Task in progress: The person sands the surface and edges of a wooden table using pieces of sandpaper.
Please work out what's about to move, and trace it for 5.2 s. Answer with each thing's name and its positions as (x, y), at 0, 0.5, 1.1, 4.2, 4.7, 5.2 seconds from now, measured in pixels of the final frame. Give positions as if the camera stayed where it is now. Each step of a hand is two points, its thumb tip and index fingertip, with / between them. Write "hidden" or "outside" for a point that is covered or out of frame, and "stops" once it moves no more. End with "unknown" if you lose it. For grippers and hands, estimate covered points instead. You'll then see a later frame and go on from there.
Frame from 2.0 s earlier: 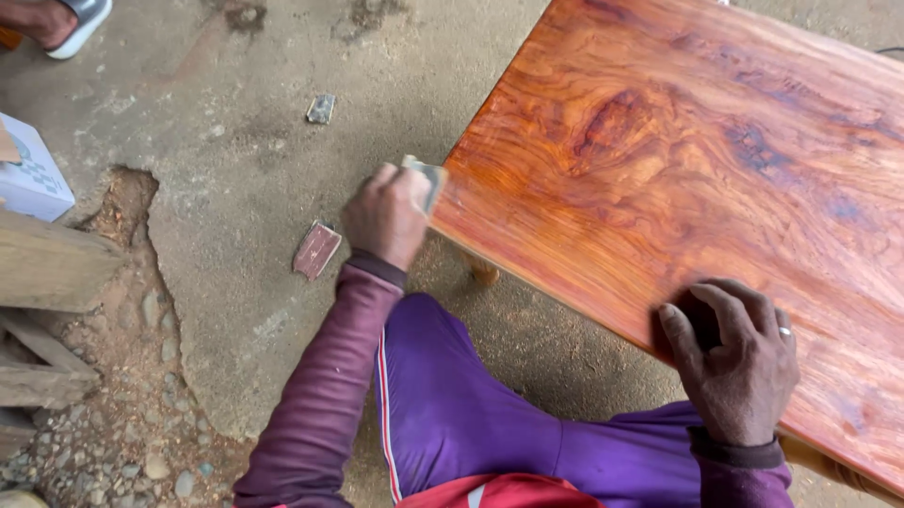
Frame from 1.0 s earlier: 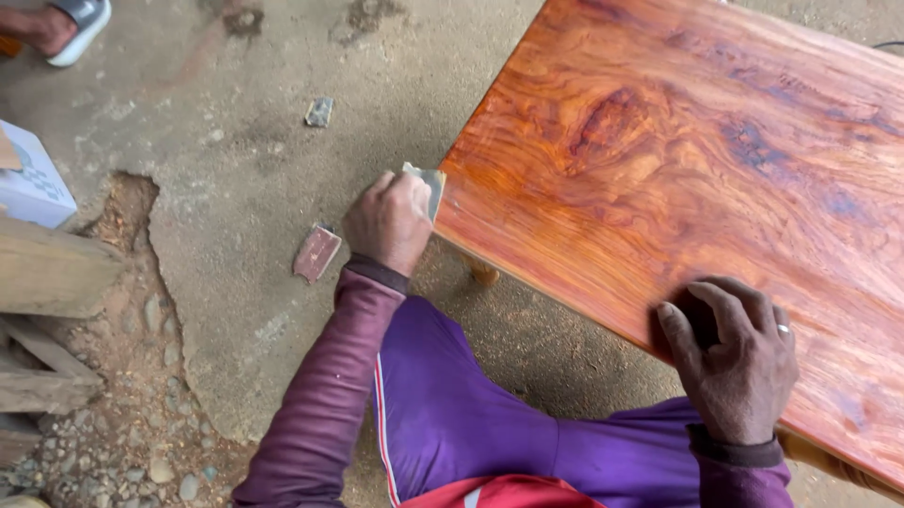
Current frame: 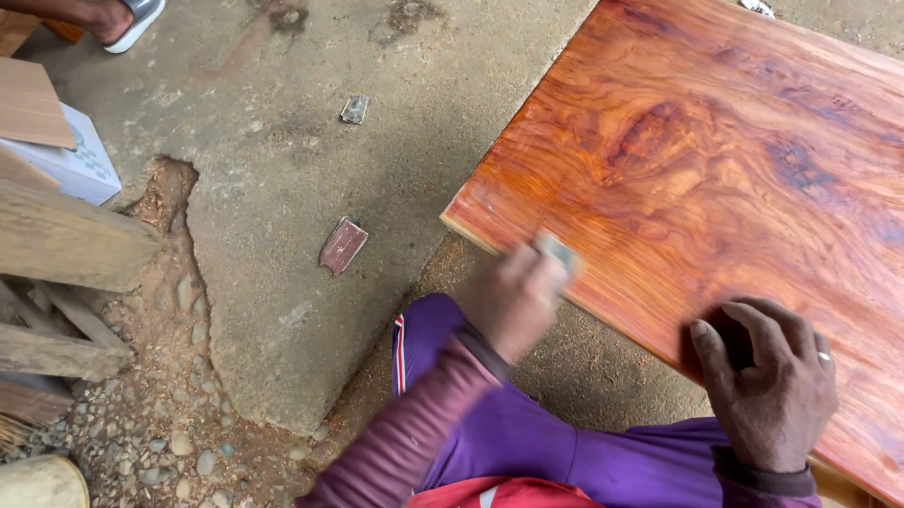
folded gray sandpaper piece: (557, 258) (519, 246) (449, 214) (593, 299) (545, 270) (583, 288)
left hand: (549, 258)/(533, 256) (515, 248)/(513, 234) (446, 213)/(447, 200) (607, 307)/(610, 295) (561, 277)/(566, 263) (583, 302)/(593, 285)

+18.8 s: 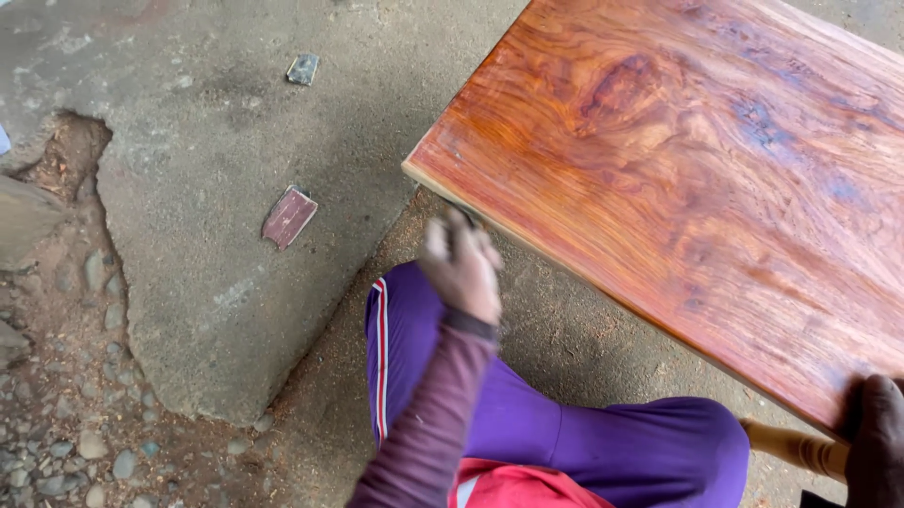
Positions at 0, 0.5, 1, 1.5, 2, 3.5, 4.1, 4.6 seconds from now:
folded gray sandpaper piece: (463, 222) (431, 190) (443, 163) (414, 161) (636, 278) (449, 176) (497, 195) (661, 309)
left hand: (466, 213)/(480, 237) (439, 183)/(449, 199) (446, 198)/(453, 177) (411, 155)/(418, 137) (639, 272)/(632, 255) (456, 173)/(454, 151) (507, 188)/(501, 176) (643, 310)/(643, 286)

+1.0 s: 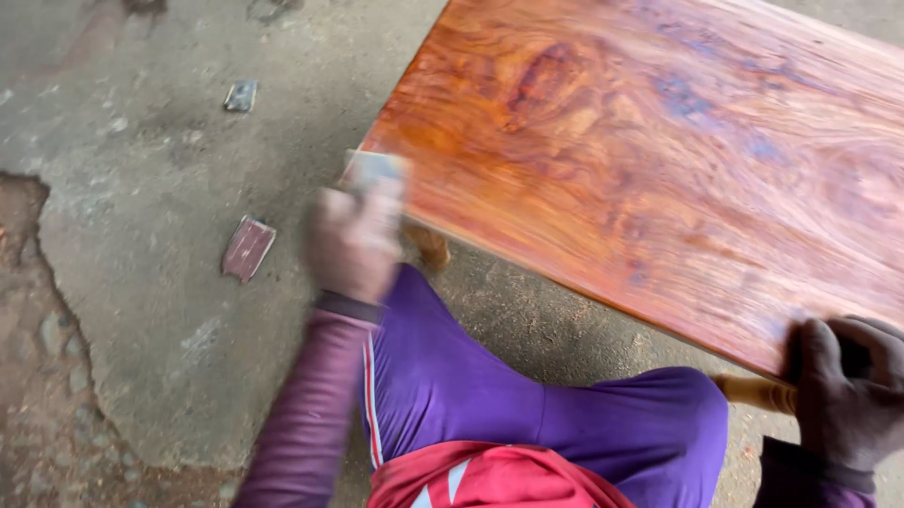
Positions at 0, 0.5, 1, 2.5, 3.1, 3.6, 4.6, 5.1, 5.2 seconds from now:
folded gray sandpaper piece: (376, 174) (341, 176) (570, 264) (381, 185) (429, 199) (601, 291) (551, 259) (478, 241) (474, 232)
left hand: (384, 207)/(387, 186) (337, 169)/(342, 151) (572, 258)/(564, 242) (388, 182)/(383, 161) (438, 191)/(430, 180) (585, 294)/(582, 271) (544, 252)/(535, 238) (480, 240)/(475, 219) (473, 226)/(473, 209)
right hand: (809, 337)/(820, 344) (787, 325)/(790, 333) (786, 326)/(793, 333) (779, 338)/(788, 333) (780, 338)/(787, 334) (777, 324)/(780, 325) (787, 347)/(793, 340) (623, 286)/(638, 265) (503, 264)/(517, 221)

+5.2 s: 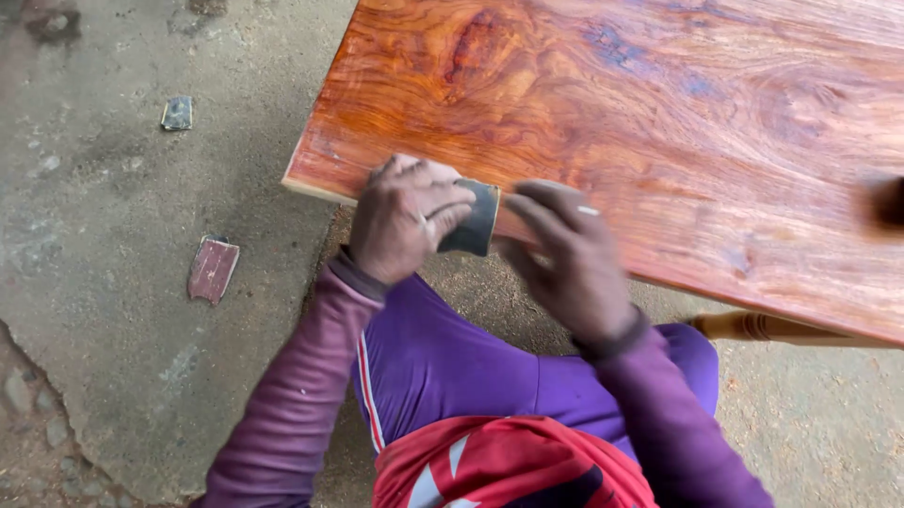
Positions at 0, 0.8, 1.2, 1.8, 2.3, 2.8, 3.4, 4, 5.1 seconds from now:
folded gray sandpaper piece: (472, 217) (393, 185) (558, 249) (536, 242) (473, 219) (390, 169) (454, 207) (504, 226) (465, 211)
left hand: (471, 211)/(468, 193) (382, 106)/(347, 94) (368, 101)/(342, 95) (370, 103)/(345, 95) (372, 110)/(342, 95) (381, 113)/(345, 93) (374, 116)/(342, 102) stops
right hand: (507, 245)/(517, 199) (407, 225)/(398, 192) (547, 274)/(545, 241) (527, 268)/(527, 232) (466, 254)/(468, 212) (393, 216)/(377, 182) (457, 240)/(437, 211) (504, 259)/(492, 232) (480, 250)/(468, 218)

